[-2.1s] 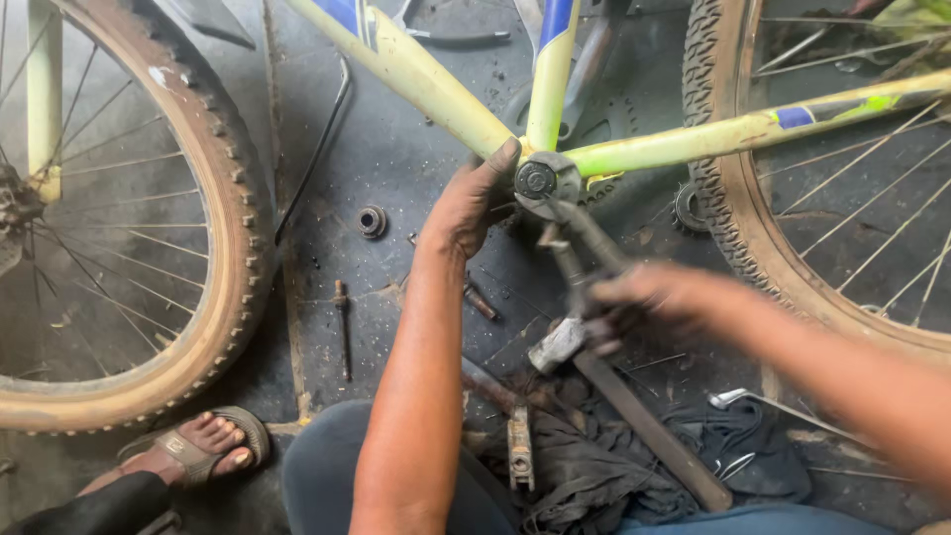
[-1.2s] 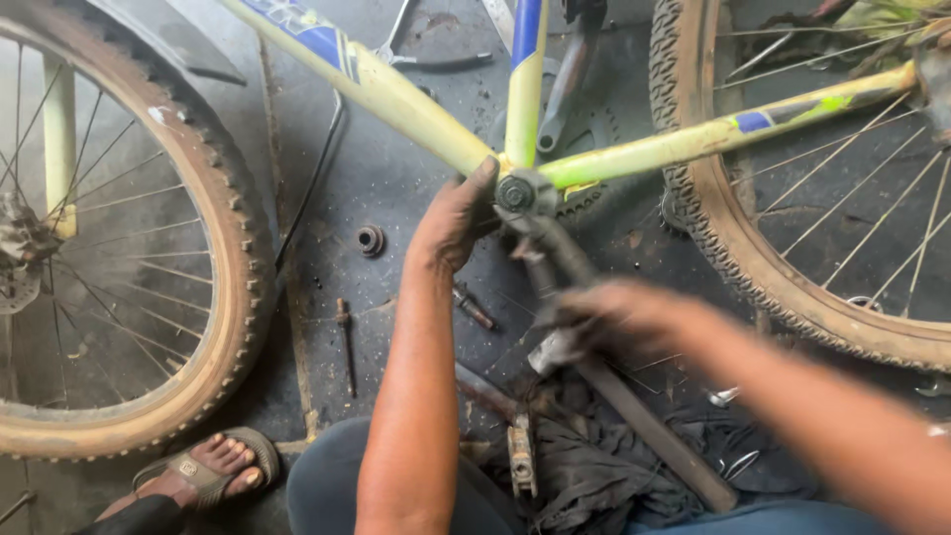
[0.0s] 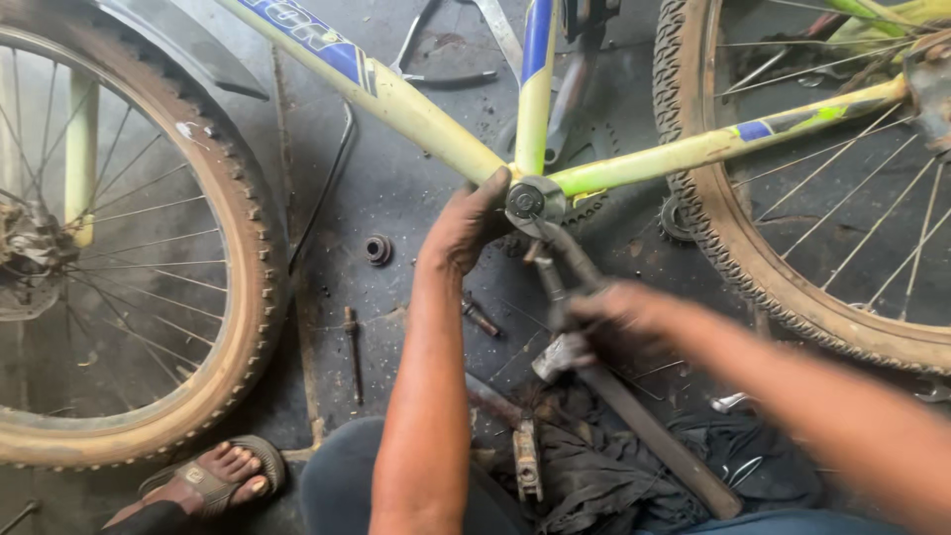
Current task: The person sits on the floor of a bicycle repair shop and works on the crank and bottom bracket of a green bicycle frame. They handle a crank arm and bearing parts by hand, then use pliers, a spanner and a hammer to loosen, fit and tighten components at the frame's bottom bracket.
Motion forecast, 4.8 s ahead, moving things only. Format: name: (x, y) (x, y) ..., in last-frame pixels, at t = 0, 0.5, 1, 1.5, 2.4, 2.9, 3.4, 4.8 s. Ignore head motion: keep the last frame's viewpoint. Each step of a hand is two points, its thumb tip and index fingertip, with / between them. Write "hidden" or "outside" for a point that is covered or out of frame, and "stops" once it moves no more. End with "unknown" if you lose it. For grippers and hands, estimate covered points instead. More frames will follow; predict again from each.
metal slip-joint pliers: (559, 263) (565, 255) (586, 256) (580, 261) stops
right hand: (536, 301)/(530, 327) (562, 297)/(565, 319) (631, 291)/(595, 316) (619, 297)/(575, 313) (600, 309)/(583, 333) (577, 304)/(562, 336) (578, 300)/(557, 331) (624, 297)/(587, 321)

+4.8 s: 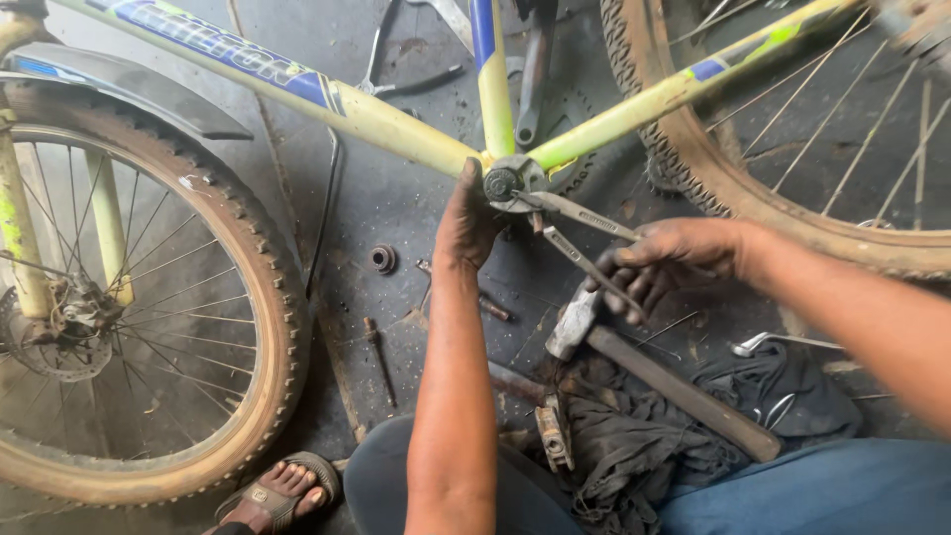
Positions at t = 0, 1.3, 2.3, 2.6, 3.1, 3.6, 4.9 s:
metal slip-joint pliers: (572, 232) (609, 192) (587, 215) (524, 255) (564, 225) (586, 216) (556, 234)
left hand: (466, 162)/(503, 157) (586, 168)/(616, 166) (601, 178)/(613, 186) (550, 234)/(544, 232) (598, 195)/(594, 194) (596, 193)/(606, 188) (572, 212)/(569, 193)
right hand: (620, 259)/(592, 290) (661, 255)/(689, 183) (615, 272)/(590, 294) (484, 305)/(455, 307) (539, 281)/(513, 300) (631, 254)/(586, 288) (592, 278)/(558, 310)

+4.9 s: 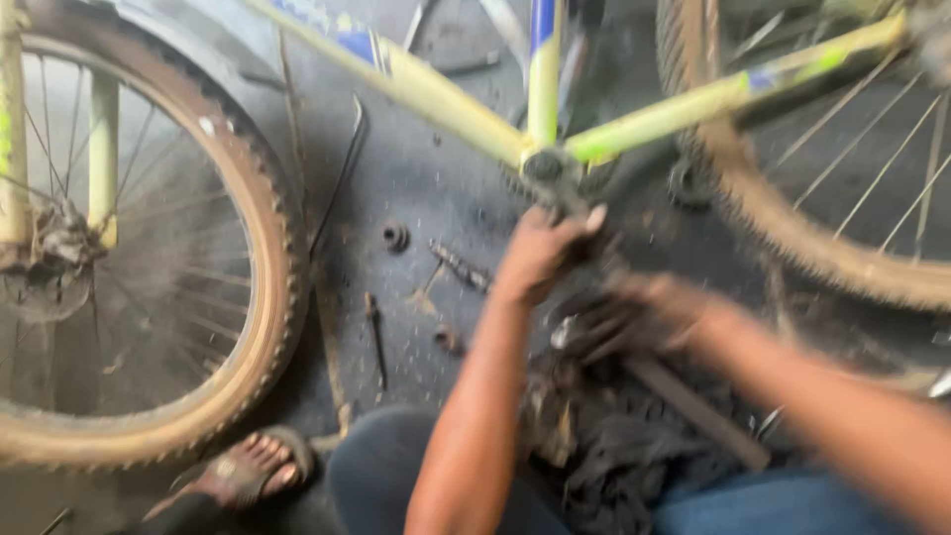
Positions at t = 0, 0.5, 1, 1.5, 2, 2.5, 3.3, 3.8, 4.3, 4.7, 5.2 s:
metal slip-joint pliers: (576, 230) (516, 237) (583, 237) (579, 269) (401, 247) (345, 242) (337, 244) (563, 262) (592, 235) stops
left hand: (599, 208)/(595, 192) (541, 239)/(535, 212) (600, 201)/(587, 205) (606, 256)/(603, 237) (377, 218)/(371, 210) (309, 215)/(310, 210) (297, 221)/(303, 217) (559, 219)/(572, 204) (597, 209)/(608, 194) (583, 194)/(594, 189) (597, 201)/(602, 212)
right hand: (607, 277)/(565, 307) (476, 284)/(447, 285) (592, 290)/(579, 304) (582, 319)/(566, 313) (627, 265)/(643, 224) (580, 157)/(595, 131) (575, 172)/(582, 142) (603, 318)/(577, 309) (618, 289)/(608, 290) (618, 268)/(590, 278) (617, 272)/(586, 308)

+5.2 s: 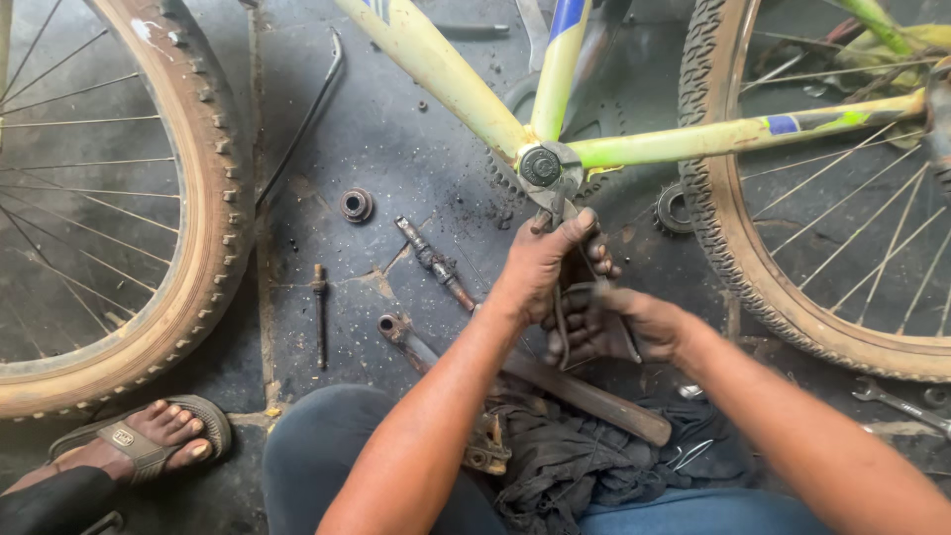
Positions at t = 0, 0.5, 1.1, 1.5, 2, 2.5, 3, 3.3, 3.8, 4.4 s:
metal slip-joint pliers: (572, 245) (551, 244) (557, 249) (526, 247) (459, 238) (495, 248) (570, 250) (551, 249) (553, 245) (514, 250)
black bottom bracket socket tool: (541, 166) (540, 168) (536, 170) (523, 169) (512, 172) (523, 172) stops
left hand: (588, 213)/(588, 223) (578, 223)/(568, 228) (583, 218)/(571, 236) (549, 226)/(546, 229) (497, 243)/(491, 241) (551, 229)/(534, 235) (570, 210)/(580, 229) (566, 214)/(559, 240) (568, 217)/(572, 230) (559, 220)/(542, 243)
right hand: (593, 289)/(552, 317) (532, 311)/(506, 311) (541, 310)/(530, 328) (512, 301)/(492, 309) (415, 286)/(402, 280) (469, 328)/(450, 297) (611, 290)/(570, 321) (529, 311)/(526, 328) (583, 300)/(544, 322) (482, 305)/(468, 326)

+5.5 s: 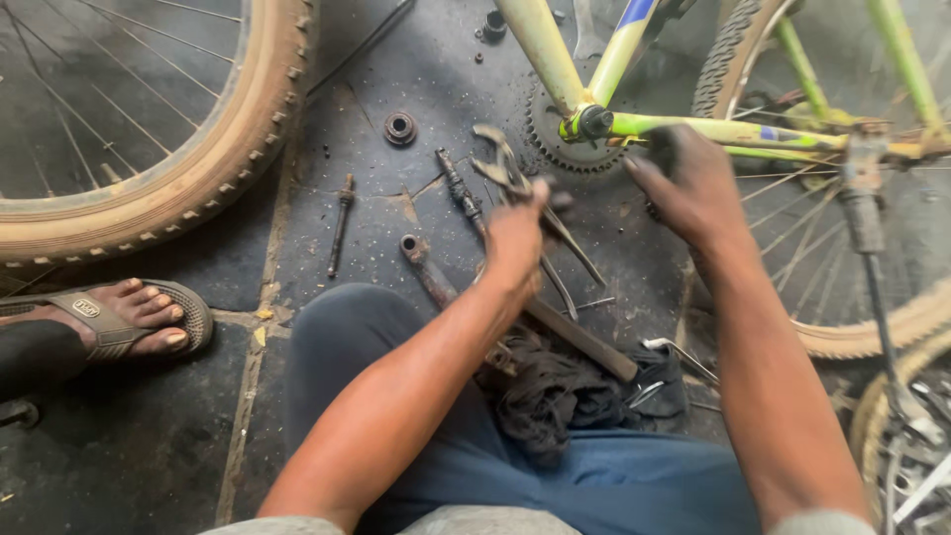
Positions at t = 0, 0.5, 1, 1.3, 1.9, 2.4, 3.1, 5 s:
metal slip-joint pliers: (535, 205) (509, 149) (528, 153) (592, 219) (581, 221) (566, 209) (586, 202) (574, 195)
left hand: (542, 183)/(553, 185) (505, 118)/(527, 136) (530, 127)/(546, 145) (613, 194)/(627, 195) (601, 190)/(613, 193) (587, 172)/(593, 180) (600, 188)/(609, 187) (576, 150)/(597, 172)
right hand: (633, 173)/(652, 147) (609, 126)/(617, 115) (612, 147)/(628, 116) (606, 256)/(591, 250) (592, 244)/(574, 246) (574, 248)/(556, 258) (605, 260)/(563, 248) unknown

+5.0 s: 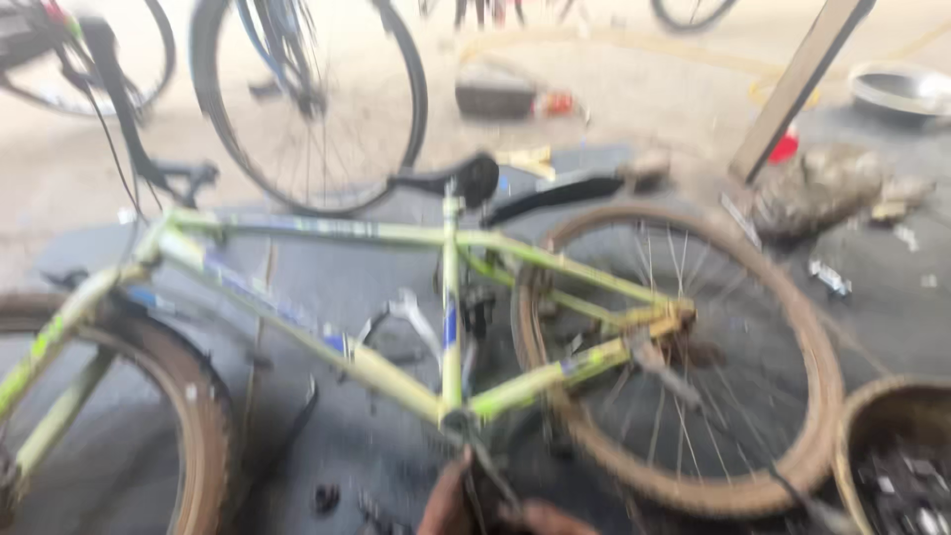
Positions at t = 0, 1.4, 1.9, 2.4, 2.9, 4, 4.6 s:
metal slip-joint pliers: (483, 476) (475, 485) (477, 480) (473, 479) (472, 488) (493, 477) (432, 494)
left hand: (463, 440)/(492, 446) (476, 456)/(487, 464) (479, 452)/(488, 462) (478, 457)/(483, 464) (478, 458)/(482, 466) (487, 446)/(500, 456) (457, 480)/(448, 486)

